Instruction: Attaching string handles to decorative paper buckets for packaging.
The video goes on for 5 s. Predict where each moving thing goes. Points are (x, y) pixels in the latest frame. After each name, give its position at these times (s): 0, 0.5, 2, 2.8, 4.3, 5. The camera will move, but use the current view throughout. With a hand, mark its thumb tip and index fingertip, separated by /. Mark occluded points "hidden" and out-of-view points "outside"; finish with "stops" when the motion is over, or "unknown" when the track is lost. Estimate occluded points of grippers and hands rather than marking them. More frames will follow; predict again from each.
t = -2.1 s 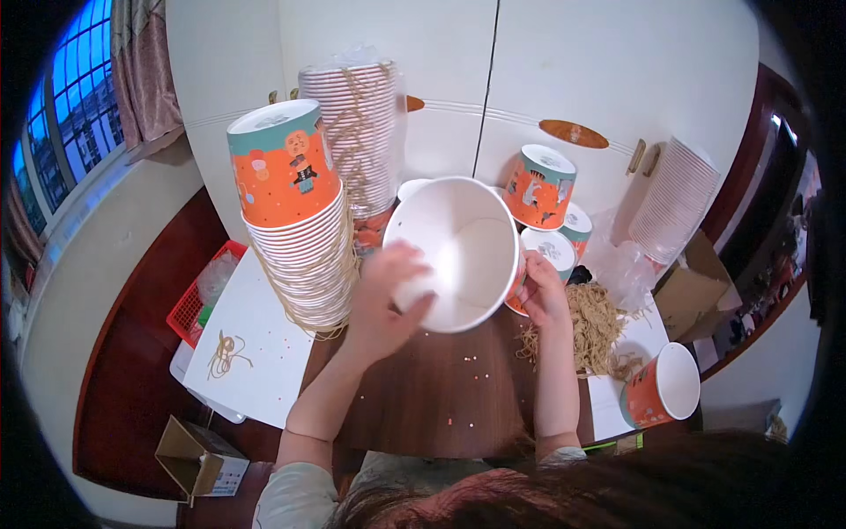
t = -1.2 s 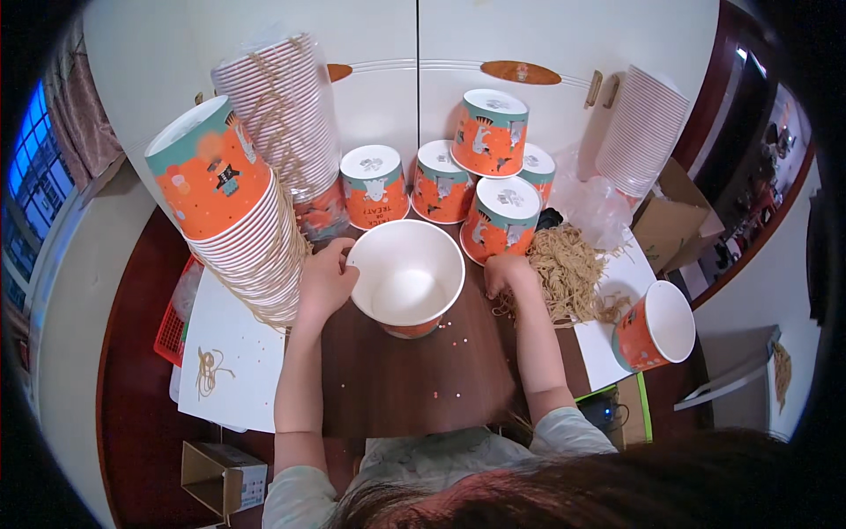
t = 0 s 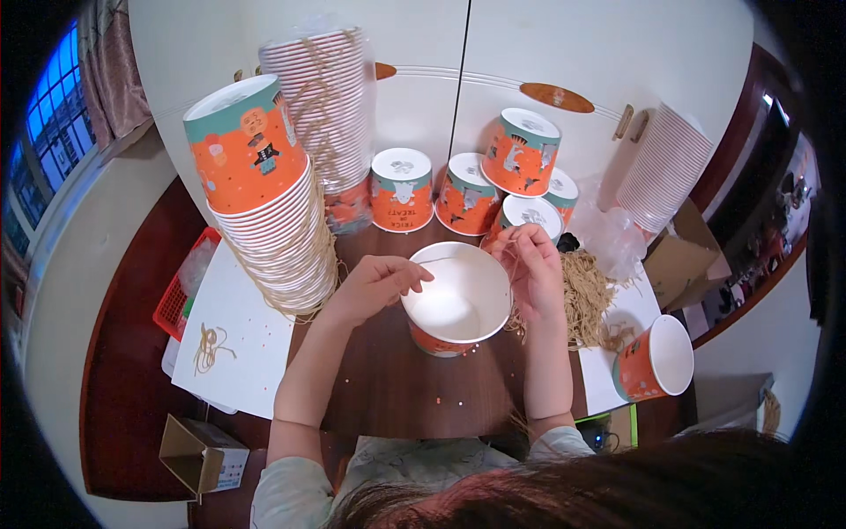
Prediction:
piece of tan twine: (473, 251) (484, 280) (484, 290) (505, 295) (426, 298) (425, 296)
left hand: (417, 274)/(427, 280) (441, 296)/(448, 278) (453, 317)/(457, 308) (443, 306)/(437, 303) (397, 289)/(398, 279) (399, 290)/(399, 279)
right hand: (525, 235)/(515, 239) (518, 242)/(506, 247) (523, 249)/(510, 251) (548, 236)/(538, 236) (415, 292)/(417, 288) (413, 290)/(415, 285)

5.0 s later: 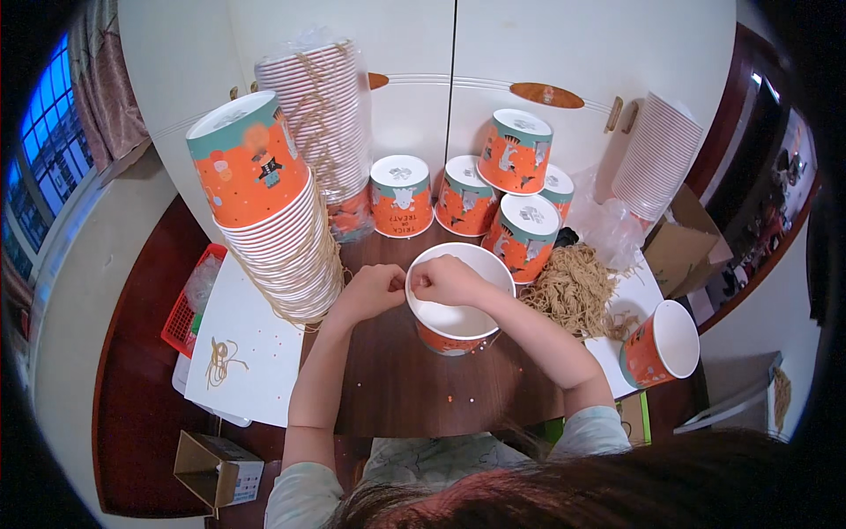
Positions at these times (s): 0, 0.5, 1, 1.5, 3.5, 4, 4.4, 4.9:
orange and teal paper bucket: (460, 300) (460, 301) (460, 300) (461, 300) (491, 287) stops
piece of tan twine: (430, 298) (429, 297) (428, 296) (404, 289) (444, 307) (444, 309) (447, 300) (446, 289)
left hand: (404, 293)/(403, 282) (403, 297)/(402, 285) (403, 295)/(403, 284) (381, 289)/(380, 286) (437, 282)/(436, 277) (438, 284)/(433, 274) (438, 294)/(432, 288) (436, 281)/(436, 277)
right hand: (418, 292)/(419, 287) (417, 292)/(420, 288) (417, 293)/(418, 289) (422, 297)/(417, 291) (457, 308)/(454, 304) (450, 291)/(454, 286) (453, 284)/(459, 281) (454, 284)/(459, 283)

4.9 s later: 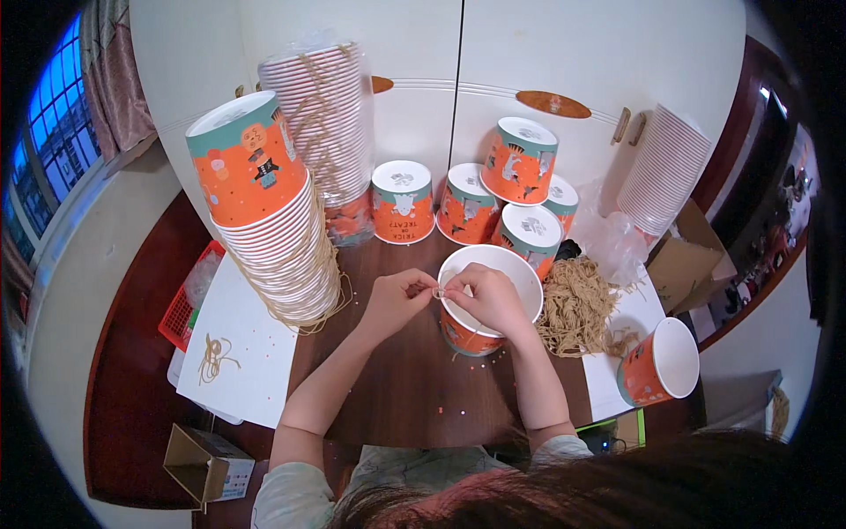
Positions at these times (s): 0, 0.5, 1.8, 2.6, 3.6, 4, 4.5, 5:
piece of tan twine: (442, 299) (444, 303) (441, 295) (437, 300) (436, 301) (441, 301) (437, 300) (424, 318)
left hand: (432, 290)/(432, 285) (437, 293)/(438, 288) (428, 286)/(431, 270) (423, 277)/(424, 277) (435, 287)/(438, 292) (436, 290)/(433, 291) (429, 283)/(425, 282) (418, 286)/(416, 279)

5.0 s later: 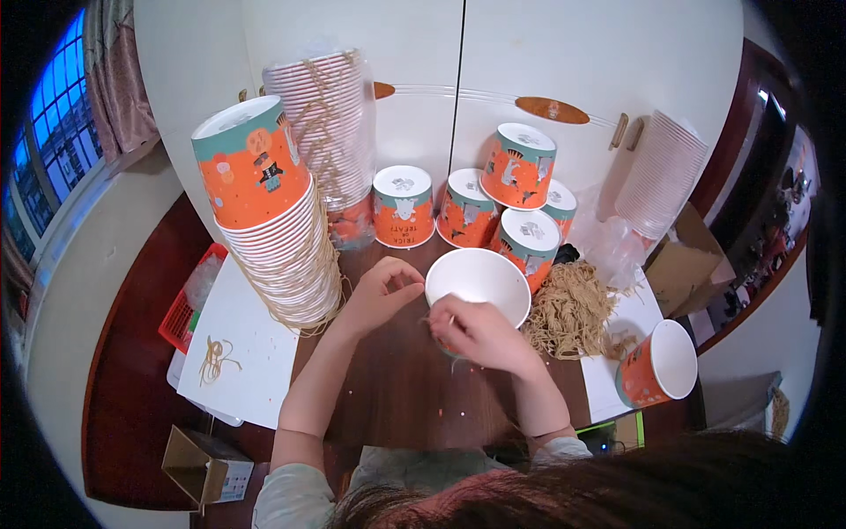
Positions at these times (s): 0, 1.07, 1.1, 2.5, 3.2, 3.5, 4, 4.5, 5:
orange and teal paper bucket: (476, 299) (474, 308) (474, 308) (472, 303) (464, 290) (458, 294) (458, 297) (442, 297) (439, 297)
piece of tan twine: (427, 319) (423, 366) (422, 366) (489, 410) (457, 357) (442, 344) (441, 352) (439, 325) (453, 324)
left hand: (420, 288)/(418, 282) (421, 374)/(423, 376) (421, 373)/(423, 374) (455, 261)/(448, 247) (419, 292)/(408, 287) (421, 330)/(406, 320) (429, 358)/(433, 356) (409, 339)/(407, 334) (390, 320)/(377, 314)
right hand: (438, 325)/(437, 318) (411, 412)/(402, 400) (410, 414)/(400, 403) (532, 516)/(519, 512) (475, 300)/(462, 302) (465, 293)/(464, 304) (475, 301)/(465, 309) (417, 331)/(412, 328) (418, 334)/(418, 331)

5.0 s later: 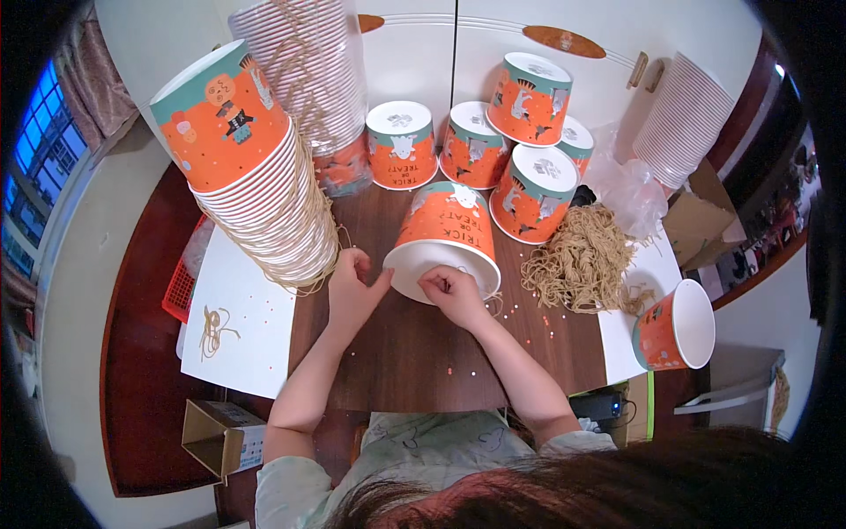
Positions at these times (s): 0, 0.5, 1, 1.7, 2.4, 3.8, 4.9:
orange and teal paper bucket: (444, 243) (470, 259) (476, 265) (479, 267) (479, 268) (487, 237) (487, 239)
piece of tan twine: (460, 274) (429, 293) (426, 297) hidden hidden (440, 247) (450, 230)
left hand: (390, 272)/(376, 266) (417, 293)/(420, 291) (418, 298)/(420, 296) (421, 304)/(419, 292) (410, 286)/(417, 272) (413, 212)/(418, 214) (440, 230)/(440, 226)
right hand: (422, 286)/(422, 282) (426, 291)/(429, 284) (425, 289)/(431, 286) (423, 293)/(428, 287) (423, 292)/(425, 286) (454, 271)/(457, 251) (462, 236)/(464, 218)

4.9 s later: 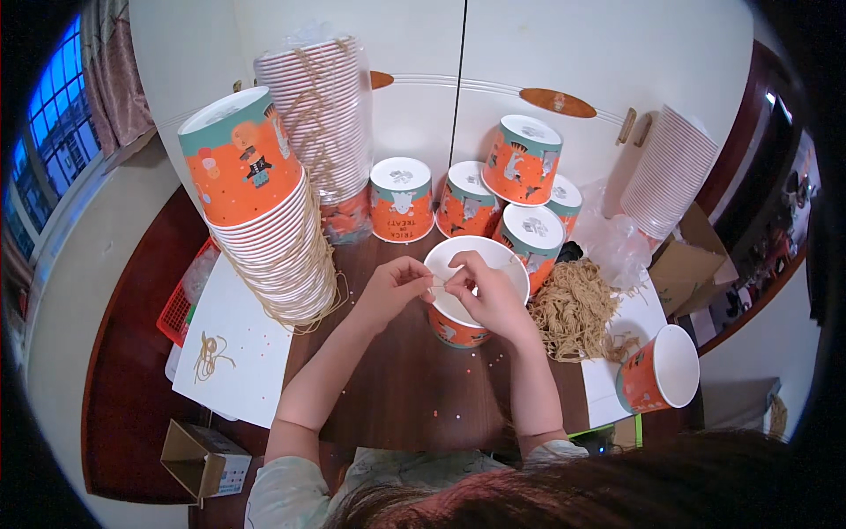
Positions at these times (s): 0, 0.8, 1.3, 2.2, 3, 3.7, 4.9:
piece of tan twine: (440, 283) (429, 300) (432, 295) (438, 290) stops
left hand: (431, 283)/(431, 279) (431, 288)/(418, 278) (419, 308)/(415, 300) (428, 292)/(427, 283) (425, 288)/(426, 287) (427, 295)/(425, 291) (420, 285)/(418, 277)
right hand: (451, 289)/(453, 273) (433, 299)/(435, 282) (441, 296)/(443, 276) (438, 293)/(443, 279) (433, 296)/(437, 286) (437, 292)/(442, 287) (443, 291)/(443, 292)

